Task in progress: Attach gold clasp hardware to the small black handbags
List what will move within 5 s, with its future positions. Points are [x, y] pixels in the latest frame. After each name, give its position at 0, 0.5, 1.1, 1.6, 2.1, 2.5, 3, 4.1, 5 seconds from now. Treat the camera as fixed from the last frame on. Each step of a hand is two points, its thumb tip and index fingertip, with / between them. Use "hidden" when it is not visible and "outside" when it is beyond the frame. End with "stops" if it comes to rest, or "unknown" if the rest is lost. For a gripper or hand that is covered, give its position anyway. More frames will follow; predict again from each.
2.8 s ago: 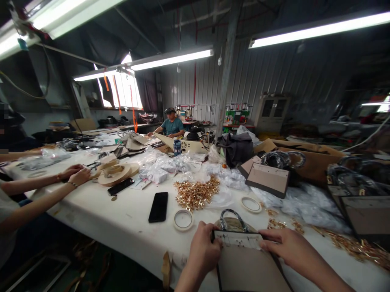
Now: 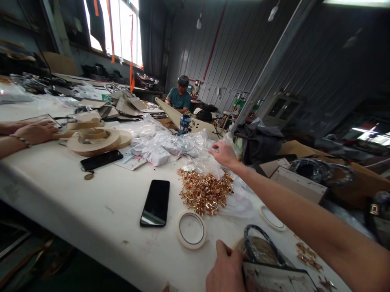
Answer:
small black and beige handbag panel with handle: [277, 280] [279, 281] [276, 282] outside outside outside outside outside outside
small silver metal backing plate: hidden hidden hidden hidden hidden outside outside outside [294, 291]
left hand: [252, 291]/[247, 262] outside/[248, 263] [251, 291]/[247, 261] [251, 287]/[250, 263] [249, 278]/[249, 260] [259, 274]/[253, 255] [273, 287]/[273, 269] outside/[278, 282] outside/[280, 288]
right hand: [210, 152]/[211, 152] [202, 166]/[194, 161] [192, 166]/[195, 166] [204, 163]/[203, 163] [228, 157]/[225, 161] outside outside outside outside

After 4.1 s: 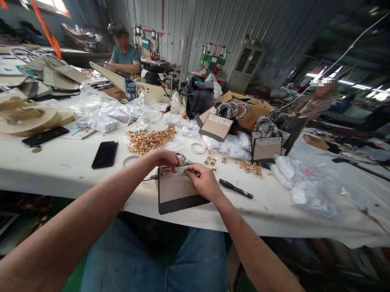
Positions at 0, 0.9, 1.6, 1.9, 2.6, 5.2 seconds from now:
small black and beige handbag panel with handle: [180, 189] [179, 191] [178, 191] [177, 191] [177, 192] [184, 170]
left hand: [175, 177]/[177, 172] [173, 175]/[177, 173] [175, 177]/[178, 174] [176, 177]/[179, 174] [175, 178]/[176, 173] [186, 177]/[191, 172]
right hand: [185, 172]/[183, 173] [182, 172]/[178, 174] [184, 176]/[178, 177] [184, 177]/[178, 177] [184, 177]/[177, 176] [139, 107]/[142, 109]

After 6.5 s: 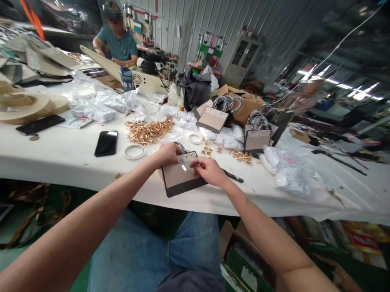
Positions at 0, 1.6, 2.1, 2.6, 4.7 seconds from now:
right hand: [196, 168]/[191, 167] [169, 165]/[167, 166] [173, 157]/[166, 157] [170, 156]/[163, 154] [173, 162]/[171, 158]

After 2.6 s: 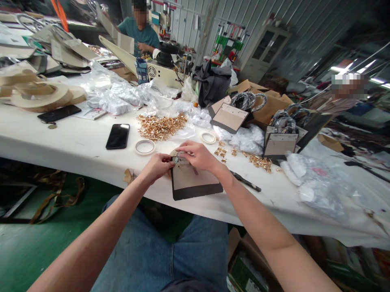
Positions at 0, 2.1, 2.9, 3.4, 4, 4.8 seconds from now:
left hand: [177, 164]/[174, 167] [189, 166]/[178, 167] [178, 164]/[172, 167] [178, 164]/[173, 168] [177, 164]/[176, 167] [178, 152]/[173, 148]
right hand: [181, 154]/[174, 152] [184, 162]/[182, 156] [180, 161]/[177, 159] [180, 160]/[174, 160] [195, 156]/[190, 154] [202, 171]/[194, 170]

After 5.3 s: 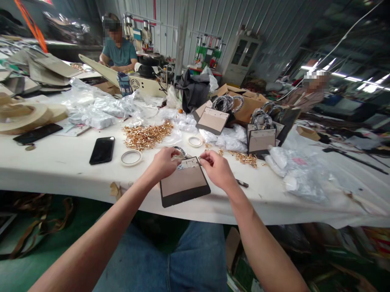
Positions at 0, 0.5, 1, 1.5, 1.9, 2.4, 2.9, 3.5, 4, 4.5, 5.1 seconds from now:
black-handled hand tool: [241, 182] [241, 182] [241, 182] [241, 182] [241, 182] [241, 182] [233, 163] [200, 144] [192, 147] [193, 147] [194, 149]
small silver metal backing plate: [200, 158] [192, 162] stops
left hand: [179, 161]/[179, 156] [188, 164]/[193, 160] stops
right hand: [200, 161]/[197, 158] [194, 165]/[191, 164] [195, 165]/[191, 165] [197, 158]/[191, 157] [192, 163]/[189, 161] [204, 157]/[201, 154] [226, 163]/[226, 162] [193, 133]/[200, 150] [193, 134]/[200, 151] [193, 136]/[200, 152] [187, 126]/[195, 142]

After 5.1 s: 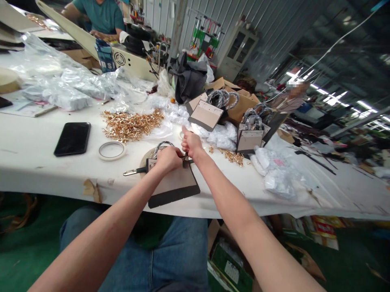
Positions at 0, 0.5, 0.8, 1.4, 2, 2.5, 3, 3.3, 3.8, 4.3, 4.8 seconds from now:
small black and beige handbag panel with handle: [173, 182] [174, 184] [174, 186] [173, 185] [172, 185] [172, 186] [172, 182] [168, 185] stops
black-handled hand tool: [188, 149] [193, 154] [190, 156] [184, 146] [191, 150] [191, 155] [195, 152] [172, 155] [153, 156] [160, 155] [151, 157]
left hand: [180, 162]/[182, 159] [178, 162]/[183, 161] [179, 162]/[182, 162] [177, 164]/[183, 160] [177, 164]/[183, 160] [174, 161]/[181, 160] [150, 160]/[148, 158] [150, 167]/[150, 166] [149, 168]/[144, 172] [152, 170]/[144, 172] [151, 171]/[144, 172]
right hand: [181, 121]/[188, 139] [195, 131]/[197, 151] [190, 137]/[193, 155] [178, 116]/[187, 135] [191, 130]/[193, 148] [189, 132]/[191, 151] [195, 128]/[195, 147] [174, 128]/[176, 153] [155, 133]/[163, 154] [168, 125]/[173, 149] [148, 121]/[160, 140]

